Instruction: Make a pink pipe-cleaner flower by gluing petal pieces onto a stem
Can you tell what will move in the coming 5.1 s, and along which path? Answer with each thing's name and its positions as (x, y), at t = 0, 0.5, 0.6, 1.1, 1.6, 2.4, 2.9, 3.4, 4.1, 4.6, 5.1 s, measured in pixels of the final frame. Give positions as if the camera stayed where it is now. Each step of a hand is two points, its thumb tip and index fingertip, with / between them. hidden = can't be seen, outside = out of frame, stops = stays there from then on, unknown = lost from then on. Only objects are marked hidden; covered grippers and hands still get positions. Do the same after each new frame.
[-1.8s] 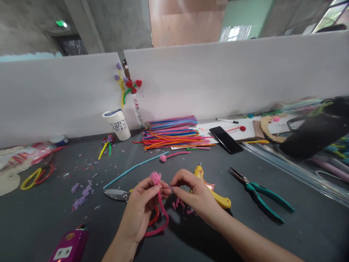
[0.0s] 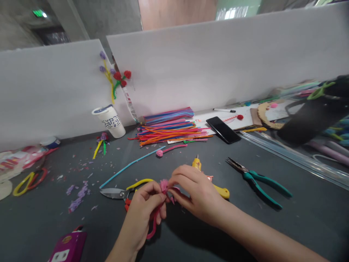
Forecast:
pink pipe-cleaner flower with stem: (164, 188) (164, 188) (164, 188) (158, 201) (163, 194) (164, 195) (164, 195) (165, 195) (170, 191) (142, 184) (137, 182)
yellow hot glue gun: (200, 170) (200, 170) (200, 170) (200, 170) (200, 170) (200, 170) (200, 170) (200, 170) (200, 170) (194, 177) (196, 181)
left hand: (168, 194)/(164, 199) (169, 194)/(163, 200) (168, 194)/(165, 200) (161, 202)/(161, 200) (164, 195)/(161, 192) (164, 202)/(165, 214) (165, 204)/(166, 213) (164, 203)/(167, 211) (168, 199)/(170, 196) (149, 186)/(145, 187) (144, 184)/(142, 185)
right hand: (170, 187)/(169, 190) (170, 186)/(170, 191) (172, 188)/(171, 191) (170, 205)/(169, 207) (176, 196)/(174, 198) (174, 198)/(169, 200) (175, 197)/(170, 201) (176, 198)/(170, 200) (175, 190)/(170, 191) (197, 179)/(195, 175) unknown

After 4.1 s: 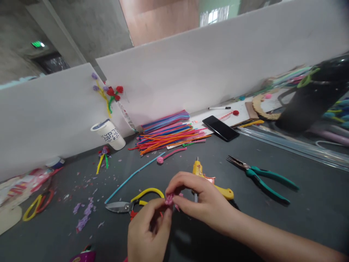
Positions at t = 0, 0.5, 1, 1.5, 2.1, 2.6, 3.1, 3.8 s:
pink pipe-cleaner flower with stem: (169, 200) (142, 196) (136, 195) (138, 195) (139, 195) stops
yellow hot glue gun: (202, 175) (195, 182) (195, 186) (195, 194) (187, 219) stops
left hand: (169, 208)/(171, 205) (148, 197)/(144, 199) (142, 196)/(141, 197) (143, 197)/(144, 197) (146, 196)/(144, 198) (147, 196)/(146, 198) (147, 195)/(147, 196) (147, 195)/(146, 193)
right hand: (173, 199)/(168, 201) (199, 183)/(196, 179) unknown

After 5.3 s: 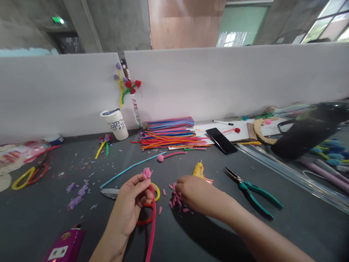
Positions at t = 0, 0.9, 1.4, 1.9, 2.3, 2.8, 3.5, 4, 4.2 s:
pink pipe-cleaner flower with stem: (148, 178) (157, 183) (165, 189) (165, 189) (163, 188) (166, 190) stops
small pink petal piece: (174, 186) (167, 193) (170, 193) (169, 189) (172, 186) (171, 186) (170, 188) hidden hidden
left hand: (153, 179)/(148, 184) (159, 185)/(157, 188) (169, 191)/(165, 190) (169, 191)/(164, 192) (167, 191)/(165, 190) (170, 195)/(167, 196) stops
right hand: (181, 192)/(182, 198) (171, 193)/(169, 197) (169, 194)/(173, 190) (169, 191)/(170, 195) (175, 185)/(175, 190) (174, 186)/(172, 192) (173, 189)/(172, 194) (174, 191)/(175, 198) (175, 190)/(177, 198)

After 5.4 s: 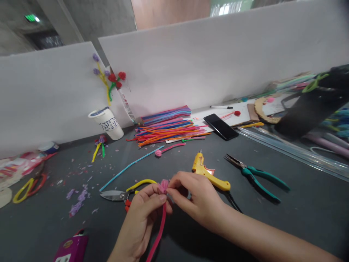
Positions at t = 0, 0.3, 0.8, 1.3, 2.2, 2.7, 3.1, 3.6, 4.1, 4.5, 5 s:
pink pipe-cleaner flower with stem: (164, 190) (164, 191) (163, 203) (161, 210) (160, 210) (162, 209) (163, 195) stops
left hand: (168, 195)/(166, 197) (170, 196)/(167, 194) (167, 202)/(164, 202) (163, 210)/(163, 203) (165, 210)/(164, 203) (163, 208)/(162, 204) (171, 201)/(166, 200) stops
right hand: (169, 189)/(172, 196) (169, 190)/(172, 197) (178, 211)/(171, 211) (173, 211)/(171, 219) (170, 210)/(166, 217) (178, 213)/(170, 214) (170, 198)/(169, 203) (171, 194)/(170, 201) stops

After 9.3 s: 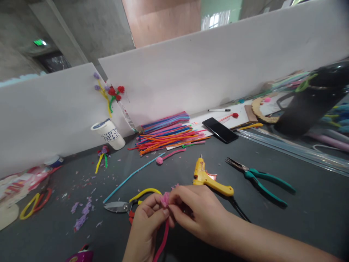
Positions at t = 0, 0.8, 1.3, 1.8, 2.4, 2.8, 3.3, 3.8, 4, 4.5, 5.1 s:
pink pipe-cleaner flower with stem: (165, 203) (165, 203) (159, 210) (147, 210) (142, 211) (136, 196) (144, 195) (143, 195) (144, 194) (143, 194) (139, 190)
yellow hot glue gun: (205, 178) (205, 178) (205, 178) (205, 178) (194, 176) (190, 187) (177, 217) (177, 217) (177, 216) (177, 216) (193, 185)
left hand: (173, 209)/(168, 207) (173, 209)/(168, 208) (160, 209)/(161, 207) (148, 207)/(156, 210) (140, 207)/(148, 205) (140, 198)/(142, 204) (146, 200)/(147, 200) (147, 199)/(149, 198) (147, 199)/(149, 198) (146, 198)/(147, 197) (143, 190)/(142, 197)
right hand: (172, 207)/(171, 211) (172, 207)/(170, 212) (180, 197)/(180, 205) (186, 168)/(188, 174) (213, 181)/(204, 178) unknown

